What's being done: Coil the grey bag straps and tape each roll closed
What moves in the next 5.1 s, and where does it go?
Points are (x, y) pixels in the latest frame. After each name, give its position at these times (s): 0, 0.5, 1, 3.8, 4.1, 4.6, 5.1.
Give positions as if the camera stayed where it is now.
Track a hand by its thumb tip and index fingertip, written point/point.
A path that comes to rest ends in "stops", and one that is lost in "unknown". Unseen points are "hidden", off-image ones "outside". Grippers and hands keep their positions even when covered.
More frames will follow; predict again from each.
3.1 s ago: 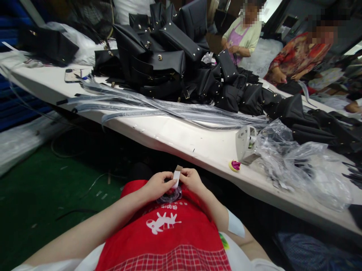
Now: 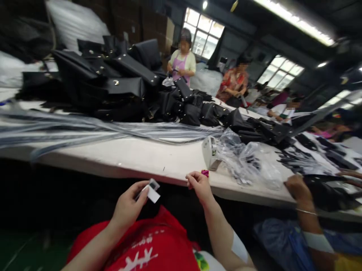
grey plastic-sleeved bag strap: (148, 189) (136, 197) (139, 199) (254, 165) stops
grey plastic-sleeved bag strap: hidden hidden hidden hidden (145, 137) (139, 160) (138, 191)
white paper strip: (153, 194) (142, 201) (139, 197) hidden hidden hidden hidden
piece of clear tape: (187, 179) (147, 205) (144, 203) hidden hidden hidden hidden
left hand: (148, 191)/(149, 187) (136, 196)/(137, 189) (134, 193)/(138, 189) (149, 181)/(148, 173) (149, 147)/(151, 139) (151, 161)/(150, 161) (134, 227)/(131, 227)
right hand: (187, 176)/(187, 181) (147, 204)/(149, 210) (144, 204)/(146, 209) (212, 172)/(209, 171) (183, 189)/(180, 191) (174, 188)/(171, 184) (166, 156)/(162, 158)

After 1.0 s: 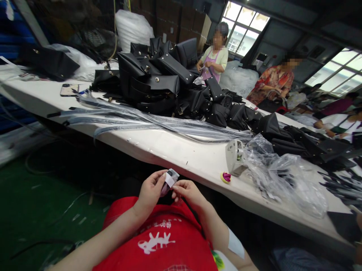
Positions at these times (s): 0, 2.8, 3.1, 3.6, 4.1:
grey plastic-sleeved bag strap: (169, 181) (290, 180) stops
grey plastic-sleeved bag strap: hidden hidden (176, 130) (169, 149) (164, 175)
left hand: (167, 175)/(168, 173) (177, 169)/(176, 162) (179, 139)/(181, 132) (178, 152)/(177, 152) (158, 204)/(156, 204)
right hand: (174, 187)/(173, 192) (237, 176)/(235, 174) (207, 184)/(203, 185) (198, 181)/(195, 176) (194, 150)/(189, 151)

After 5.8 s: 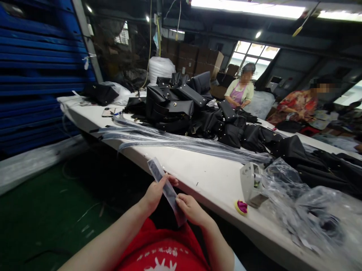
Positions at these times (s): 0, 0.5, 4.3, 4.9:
grey plastic-sleeved bag strap: (170, 193) (172, 194) (162, 167) (159, 171)
left hand: (169, 175)/(174, 181) (180, 193)/(184, 190) (171, 185)/(160, 176) (155, 156)/(164, 166)
right hand: (176, 198)/(177, 207) (178, 194)/(173, 201) (183, 201)/(175, 204) (179, 194)/(177, 193)

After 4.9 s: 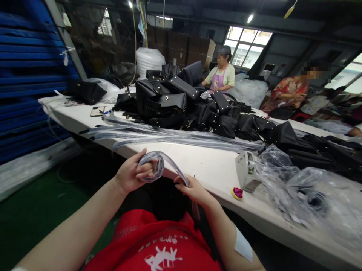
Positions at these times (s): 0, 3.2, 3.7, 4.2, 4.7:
grey plastic-sleeved bag strap: (153, 166) (181, 218) (176, 219) (174, 222) (173, 223)
white paper strip: hidden hidden (186, 222) (188, 218) (181, 212)
left hand: (148, 152)/(157, 161) (187, 202)/(187, 206) (181, 199)/(184, 207) (181, 201)/(184, 206) (181, 203)/(183, 210)
right hand: (175, 187)/(174, 186) (273, 208)/(271, 205) (207, 237)/(222, 237) (204, 229)/(212, 235) (183, 214)/(181, 209)

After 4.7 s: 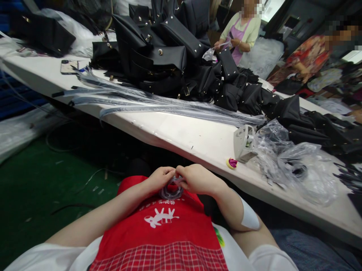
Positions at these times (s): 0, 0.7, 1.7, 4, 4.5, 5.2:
grey plastic-sleeved bag strap: (171, 188) (174, 188) (176, 188) hidden (180, 167) (178, 167)
white paper strip: (179, 180) (179, 178) (180, 174) hidden (182, 166) (181, 167)
piece of clear tape: hidden hidden hidden (252, 165) (187, 169) (187, 169)
right hand: (181, 182)/(179, 177) (178, 170)/(178, 176) (181, 176)/(181, 174) (252, 160)/(250, 165) (188, 170)/(190, 175) (190, 167)/(188, 171)

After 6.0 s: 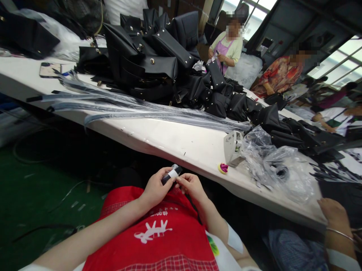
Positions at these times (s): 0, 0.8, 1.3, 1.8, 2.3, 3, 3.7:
grey plastic-sleeved bag strap: (171, 175) (170, 173) (166, 172) (164, 173) (164, 175) (166, 171) (159, 168)
piece of clear tape: (176, 178) (185, 175) (179, 179) (177, 181) (176, 184) (181, 182) (179, 179)
left hand: (174, 178)/(174, 171) (174, 179)/(178, 179) (175, 182)/(179, 178) (174, 182)/(178, 181) (175, 185)/(172, 188) (172, 177)/(175, 177) (172, 178)/(175, 175)
right hand: (177, 177)/(177, 182) (187, 175)/(185, 178) (181, 180)/(180, 185) (179, 181)/(177, 185) (177, 185)/(177, 190) (184, 183)/(183, 186) (183, 182)/(183, 187)

